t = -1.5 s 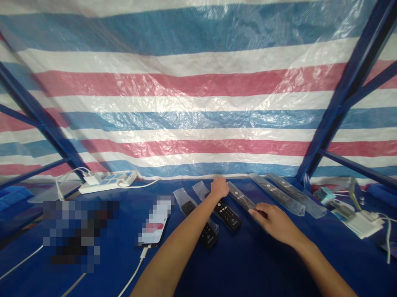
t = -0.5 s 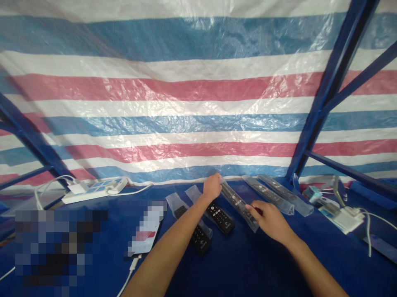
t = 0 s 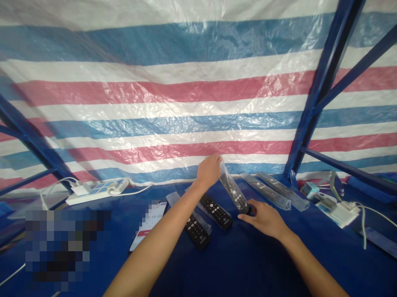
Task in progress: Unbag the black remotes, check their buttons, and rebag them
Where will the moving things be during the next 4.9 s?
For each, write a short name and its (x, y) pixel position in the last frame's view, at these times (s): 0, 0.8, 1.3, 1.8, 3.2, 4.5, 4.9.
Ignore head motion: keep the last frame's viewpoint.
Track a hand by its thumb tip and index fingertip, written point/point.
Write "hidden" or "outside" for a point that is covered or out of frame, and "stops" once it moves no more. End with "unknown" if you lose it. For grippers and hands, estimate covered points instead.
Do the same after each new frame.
black remote control: (236, 193) (256, 178) (228, 202) (233, 205) stops
clear plastic sleeve: (231, 186) (232, 188) (222, 199) (240, 192) stops
black remote control: (267, 191) (267, 191) (267, 191) (261, 188) (254, 200) (267, 185) (269, 182)
clear plastic sleeve: (268, 192) (268, 192) (268, 192) (260, 187) (255, 199) (252, 141) (243, 192)
left hand: (219, 159)/(220, 162) (203, 165)/(206, 171) (204, 183)/(206, 186) (216, 176)/(217, 174) (236, 179)/(233, 182) (228, 118)/(229, 124) (220, 177)/(223, 181)
right hand: (240, 212)/(246, 210) (254, 195)/(258, 200) (231, 211)/(239, 215) (272, 199)/(273, 201) (271, 195)/(276, 208) (267, 201)/(272, 205) (267, 196)/(272, 200)

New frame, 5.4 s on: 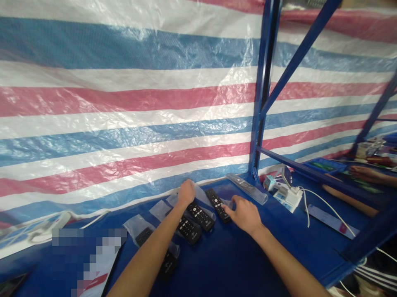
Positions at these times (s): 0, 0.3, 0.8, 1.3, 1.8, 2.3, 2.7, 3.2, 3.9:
black remote control: (247, 188) (245, 187) (230, 191) (231, 195) (233, 196) (231, 195) (232, 195) (231, 194) (235, 191)
clear plastic sleeve: (248, 189) (245, 187) (228, 190) (231, 195) (233, 196) (231, 195) (232, 195) (231, 194) (230, 187)
left hand: (192, 184)/(192, 184) (194, 181)/(193, 178) (213, 185)/(213, 183) (213, 183)/(214, 186) (216, 180)/(216, 182) (214, 184)/(216, 184) (217, 183)/(217, 186) (214, 179)/(216, 181) (218, 172)/(219, 172)
right hand: (227, 202)/(233, 202) (253, 196)/(256, 196) (241, 207)/(240, 213) (240, 196)/(245, 208) (240, 196)/(245, 207) (241, 197)/(245, 207) (241, 197)/(245, 208) (241, 197)/(245, 207) (240, 196)/(245, 198)

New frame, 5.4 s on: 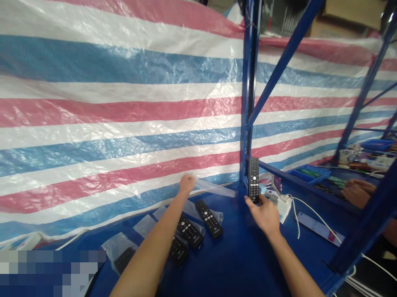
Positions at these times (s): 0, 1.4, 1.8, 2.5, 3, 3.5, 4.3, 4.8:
black remote control: (254, 180) (236, 200) (245, 199) stops
clear plastic sleeve: (215, 188) (212, 198) (213, 199) (214, 199) (212, 198) (212, 199) (192, 171) (203, 201)
left hand: (193, 177)/(196, 182) (237, 216)/(235, 212) (237, 213)/(233, 214) (235, 215)/(235, 213) (229, 215)/(232, 214) (230, 218)/(233, 216) (177, 158)/(178, 160) (220, 208)/(221, 207)
right hand: (246, 195)/(251, 201) (239, 205)/(244, 208) (247, 207)/(256, 209) (247, 210)/(254, 209) (247, 210)/(254, 210) (247, 211)/(254, 210) (246, 207)/(252, 210) (245, 207)/(252, 210)

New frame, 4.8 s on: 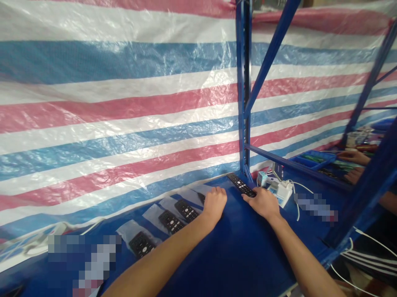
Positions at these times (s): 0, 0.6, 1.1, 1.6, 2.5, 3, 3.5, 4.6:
black remote control: (242, 186) (235, 198) (235, 200) (242, 188) (238, 201) (235, 203) (232, 204) (219, 196)
clear plastic sleeve: (203, 189) (199, 188) (199, 188) (196, 187) (192, 184) (193, 185) (196, 185) (215, 193)
left hand: (219, 195)/(221, 194) (211, 192)/(212, 192) (209, 197)/(211, 196) unknown
right hand: (244, 193)/(251, 196) (246, 204)/(251, 208) (245, 207)/(249, 210) (247, 195)/(252, 200) (247, 210)/(252, 213) (241, 211)/(247, 212) (236, 212)/(243, 213) (237, 206)/(238, 212)

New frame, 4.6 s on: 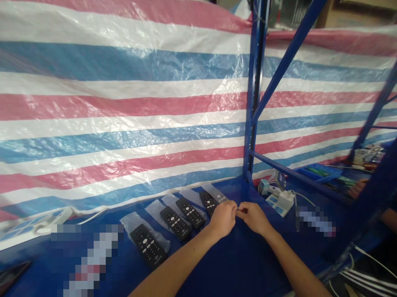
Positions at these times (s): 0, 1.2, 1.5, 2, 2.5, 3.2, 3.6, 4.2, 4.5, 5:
black remote control: (210, 204) (210, 204) (204, 204) (230, 200) (237, 214) (234, 214) (224, 210) (218, 205) (215, 202) (228, 197)
clear plastic sleeve: (199, 199) (199, 199) (199, 199) (201, 199) (198, 198) (196, 197) (209, 199) (217, 204) (213, 201) (227, 196)
black remote control: (220, 199) (240, 191) stops
clear plastic sleeve: (216, 196) (240, 192) stops
left hand: (234, 207)/(238, 212) (201, 210)/(203, 210) (203, 210)/(203, 211) (218, 208)/(217, 211) (209, 206)/(211, 208) (210, 206)/(213, 209) (223, 209)/(227, 214) (229, 221)/(231, 221) (211, 233)/(214, 236) (187, 226)/(190, 230)
right hand: (237, 210)/(237, 216) (218, 202)/(227, 201) (211, 217)/(217, 217) (238, 209)/(243, 215) (249, 221)/(253, 223) (244, 221)/(249, 224) (230, 219)/(234, 221) (233, 208)/(232, 206) (218, 207)/(225, 206) (195, 224)/(207, 218)

